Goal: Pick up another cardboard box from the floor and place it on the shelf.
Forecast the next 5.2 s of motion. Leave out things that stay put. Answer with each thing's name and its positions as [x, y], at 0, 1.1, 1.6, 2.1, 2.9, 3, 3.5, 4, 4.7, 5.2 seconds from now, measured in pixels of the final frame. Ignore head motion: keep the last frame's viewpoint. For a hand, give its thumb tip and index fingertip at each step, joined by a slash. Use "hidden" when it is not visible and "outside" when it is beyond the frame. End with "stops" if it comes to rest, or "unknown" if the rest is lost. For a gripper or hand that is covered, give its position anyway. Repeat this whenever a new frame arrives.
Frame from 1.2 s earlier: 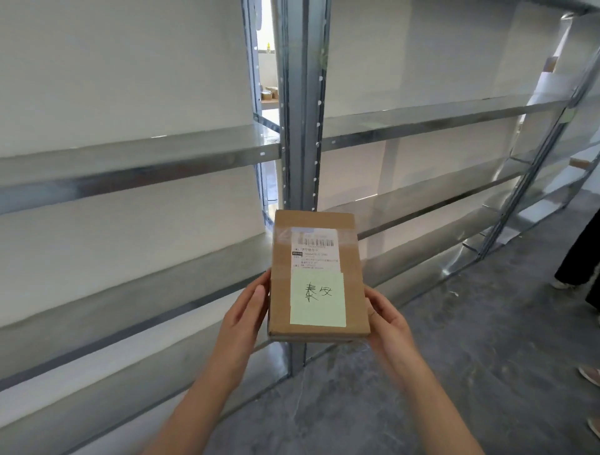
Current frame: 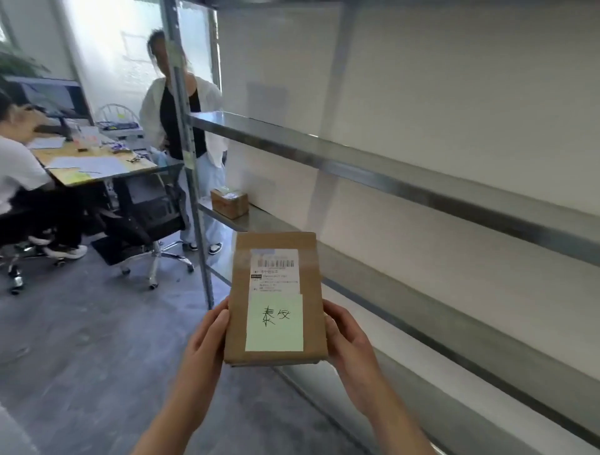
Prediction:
brown cardboard box with green note and shipping label: [276, 298] [162, 152] [152, 141] [136, 125] [138, 104] [140, 99] [160, 76] [208, 89] [218, 98] [205, 93]
left hand: [229, 315]/[241, 298] [133, 155]/[138, 154] [131, 147]/[140, 145] [121, 128]/[133, 130] [129, 107]/[144, 113] [129, 102]/[145, 105] [143, 70]/[165, 77] [196, 77]/[203, 88] [202, 86]/[214, 97] [186, 102]/[196, 108]
right hand: [323, 316]/[315, 303] [191, 166]/[187, 163] [175, 152]/[177, 150] [154, 134]/[158, 134] [142, 108]/[162, 116] [150, 106]/[162, 112] [180, 84]/[183, 85] [225, 86]/[234, 95] [237, 98]/[239, 105] [213, 110]/[213, 115]

